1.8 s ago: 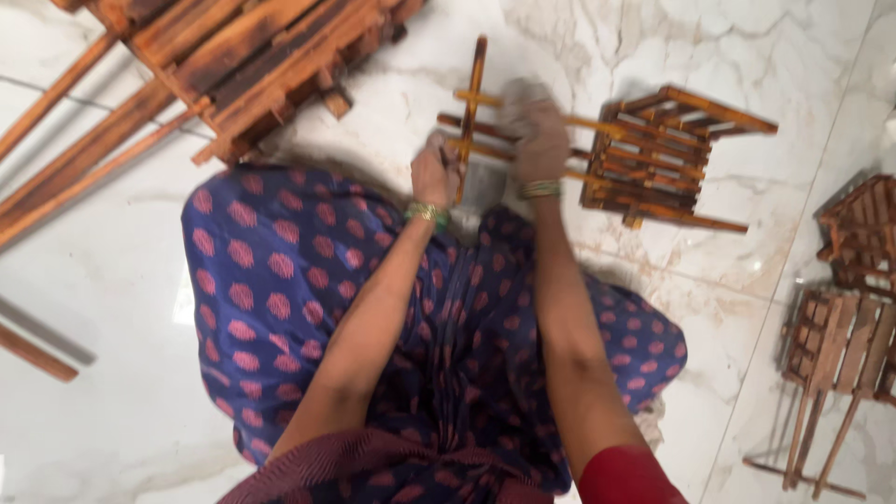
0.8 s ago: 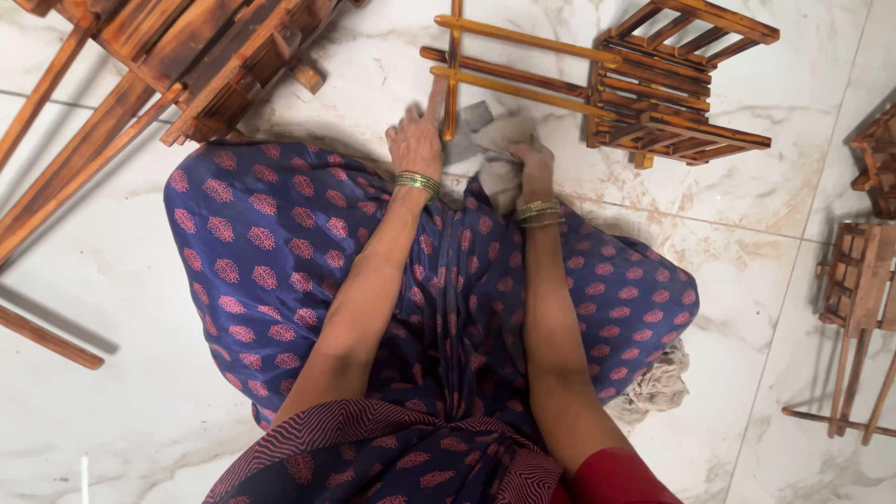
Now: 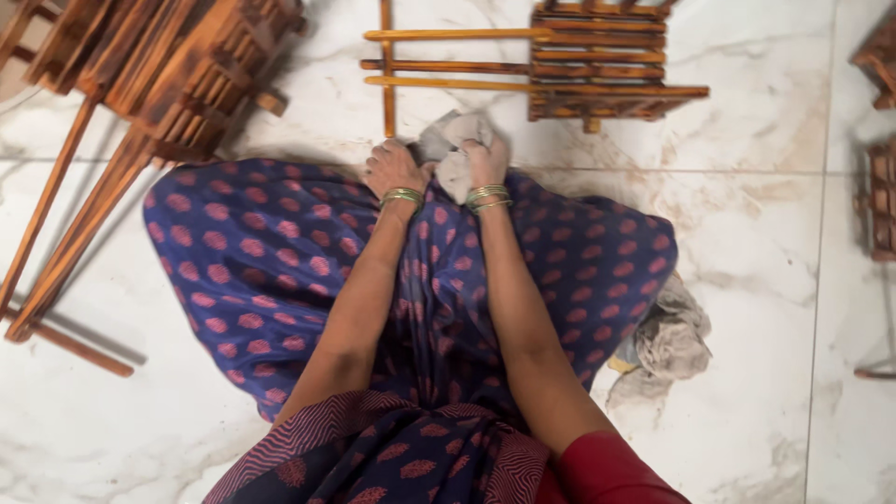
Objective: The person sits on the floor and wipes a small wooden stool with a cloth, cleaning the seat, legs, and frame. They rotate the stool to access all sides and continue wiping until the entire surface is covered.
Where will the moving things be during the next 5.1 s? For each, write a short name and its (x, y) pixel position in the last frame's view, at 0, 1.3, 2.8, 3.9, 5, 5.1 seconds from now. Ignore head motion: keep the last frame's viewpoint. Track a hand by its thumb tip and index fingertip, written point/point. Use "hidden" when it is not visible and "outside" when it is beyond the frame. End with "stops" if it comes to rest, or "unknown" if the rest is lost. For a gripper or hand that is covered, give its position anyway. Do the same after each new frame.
small varnished wooden cart-shaped stool: (581, 63) (581, 63) (573, 63) (568, 61) (546, 61) (540, 63)
grey wiping cloth: (456, 148) (467, 162) (491, 138) (458, 89) (427, 75) (420, 85)
left hand: (430, 165)/(388, 143) (423, 100)/(423, 101) (401, 83)/(398, 75) (399, 84)/(395, 78) (421, 85)/(412, 75) (433, 97)/(428, 84)
right hand: (464, 129)/(462, 114) (471, 144)/(479, 119) (487, 114)/(494, 109) (496, 63)/(480, 55) (467, 88)/(466, 59) (446, 114)/(443, 76)

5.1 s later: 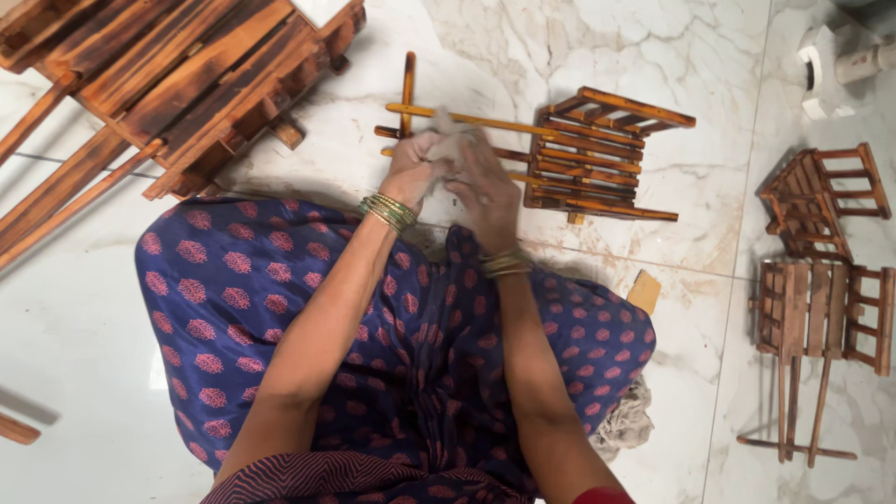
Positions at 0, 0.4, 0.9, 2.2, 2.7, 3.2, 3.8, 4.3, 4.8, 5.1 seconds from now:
small varnished wooden cart-shaped stool: (571, 158) (573, 153) (560, 154) (539, 155) (536, 167) (529, 174) stops
grey wiping cloth: (448, 144) (503, 170) (436, 128) (603, 237) (626, 215) (523, 94) (583, 214) (525, 183) (532, 169) (504, 153)
left hand: (456, 157)/(452, 144) (419, 180)/(391, 172) (394, 158)/(385, 157) (404, 142)/(365, 105) (547, 244)/(538, 214) (539, 238)/(530, 226) (544, 247)/(528, 224) (538, 249)/(527, 227) stops
right hand: (470, 178)/(478, 145) (520, 146)/(524, 144) (433, 109)/(444, 91) (620, 249)/(615, 226) (649, 222)/(650, 195) (543, 115)/(543, 95) (602, 212)/(610, 201) (534, 174)/(533, 173) (542, 173)/(533, 159) (521, 154)/(505, 133)

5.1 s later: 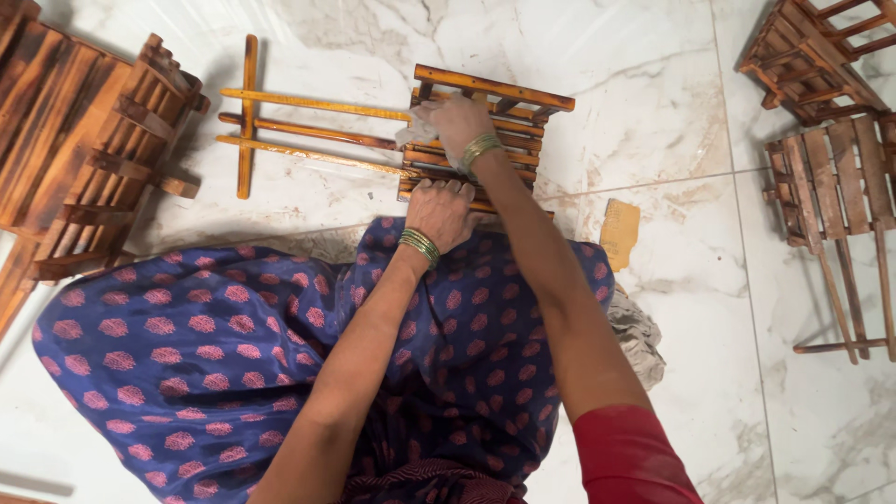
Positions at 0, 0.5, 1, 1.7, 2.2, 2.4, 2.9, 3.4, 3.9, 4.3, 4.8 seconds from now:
small varnished wooden cart-shaped stool: (459, 147) (463, 140) (461, 144) (462, 143) (464, 142) (457, 132) (445, 98) stops
grey wiping cloth: (420, 129) (552, 161) (405, 154) (423, 164) (547, 186) (592, 178) (473, 165) (458, 174) (442, 171) (448, 174) (498, 161)
left hand: (481, 218)/(465, 195) (479, 217)/(455, 184) (453, 205)/(435, 185) (456, 200)/(436, 183) (458, 194)/(436, 179) (464, 153)/(435, 144) (470, 127)/(442, 108) (466, 145)/(441, 126) (465, 146)/(441, 132) (463, 147)/(441, 133) (460, 151)/(437, 135)
right hand: (437, 123)/(414, 108) (562, 157)/(558, 145) (425, 158)/(416, 163) (436, 170)/(421, 164) (567, 181)/(553, 171) (613, 178)/(612, 165) (474, 160)/(474, 139) (454, 177)/(455, 172) (414, 164)/(432, 147) (437, 180)/(445, 169) (497, 155)/(504, 144)

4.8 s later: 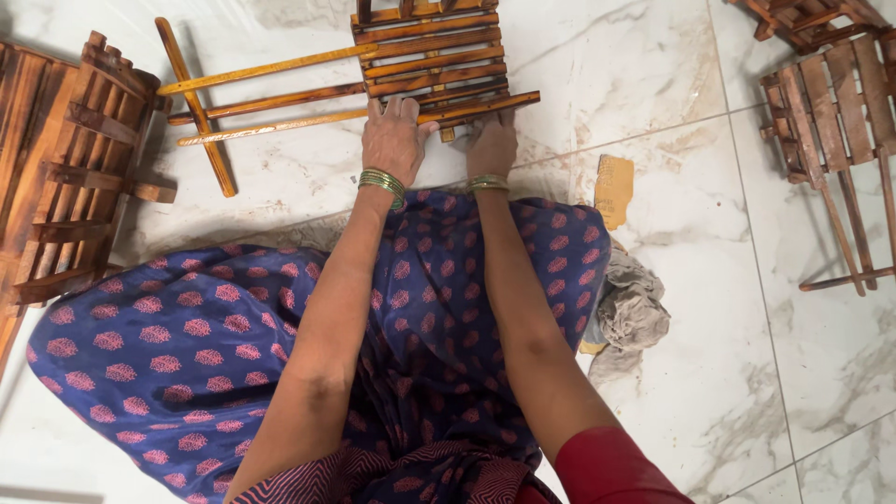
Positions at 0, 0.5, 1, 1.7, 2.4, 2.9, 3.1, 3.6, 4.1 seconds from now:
small varnished wooden cart-shaped stool: (420, 70) (421, 72) (423, 77) (418, 69) (459, 80) (417, 111) (402, 94) (405, 89) (415, 83)
grey wiping cloth: (480, 129) (483, 128) (484, 139) (417, 165) (438, 150) (480, 81) (449, 33) (474, 188) (367, 34)
left hand: (439, 123)/(413, 108) (439, 125)/(412, 107) (439, 124)/(415, 108) (424, 120)/(412, 100) (377, 51)/(392, 40) (379, 134)/(340, 86) (350, 105)/(319, 48) (353, 115)/(323, 60) (365, 115)/(329, 59)
right hand: (479, 123)/(485, 110) (474, 135)/(483, 123) (480, 114)/(492, 110) (416, 164)/(419, 163) (453, 170)/(447, 138) (496, 61)/(493, 24) (469, 6)/outside (477, 162)/(459, 144) (359, 46)/(342, 16)

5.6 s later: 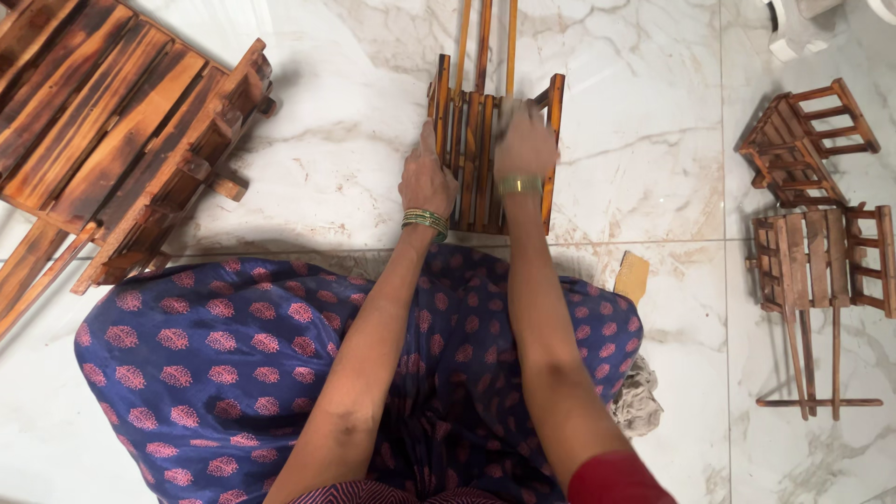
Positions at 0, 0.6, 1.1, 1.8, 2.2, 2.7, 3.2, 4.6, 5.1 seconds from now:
small varnished wooden cart-shaped stool: (487, 151) (490, 148) (484, 142) (472, 152) (470, 155) (472, 156) (469, 149) (445, 139) (466, 149)
grey wiping cloth: (515, 119) (494, 205) (467, 181) (505, 268) (540, 135) (533, 155) (523, 166) (502, 168) (512, 191)
left hand: (438, 169)/(425, 115) (439, 166)/(424, 111) (436, 158)/(410, 102) (419, 147)/(411, 91) (414, 149)/(413, 89) (416, 150)/(415, 94) (415, 149)/(412, 92) (395, 151)/(381, 100) (412, 144)/(403, 88)
right hand: (510, 139)/(515, 131) (484, 216)/(488, 209) (456, 203)/(456, 185) (516, 266)/(515, 247) (534, 131)/(532, 109) (525, 161)/(525, 153) (510, 176)/(507, 156) (511, 160)/(503, 157) (512, 190)/(510, 177)

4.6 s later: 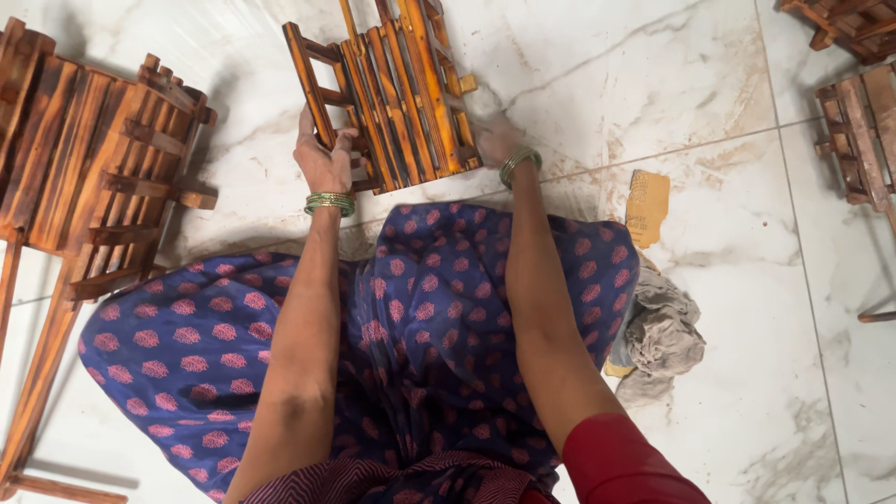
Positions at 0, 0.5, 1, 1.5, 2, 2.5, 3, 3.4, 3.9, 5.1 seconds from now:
small varnished wooden cart-shaped stool: (392, 101) (414, 105) (411, 106) (399, 95) (408, 82) (364, 100) (346, 96) (353, 102) (328, 111) (324, 103)
grey wiping cloth: (480, 115) (493, 136) (423, 221) (475, 162) (438, 194) (383, 221) (358, 159) (386, 163) (318, 102) (403, 197)
left hand: (344, 127)/(315, 80) (358, 116)/(328, 62) (371, 125)/(324, 89) (351, 113)/(335, 85) (305, 89)/(322, 92) (288, 138)/(263, 114) (354, 200)/(329, 165) (311, 168)/(320, 163) (262, 143)/(281, 142) (285, 137)/(288, 141)
right hand: (485, 103)/(480, 102) (491, 136)/(490, 122) (422, 205)/(423, 198) (480, 163)/(481, 140) (422, 188)/(448, 160) (377, 219)/(382, 175) (382, 184)/(357, 141) (400, 197)/(381, 163) (365, 138)/(324, 98) (435, 206)/(405, 185)

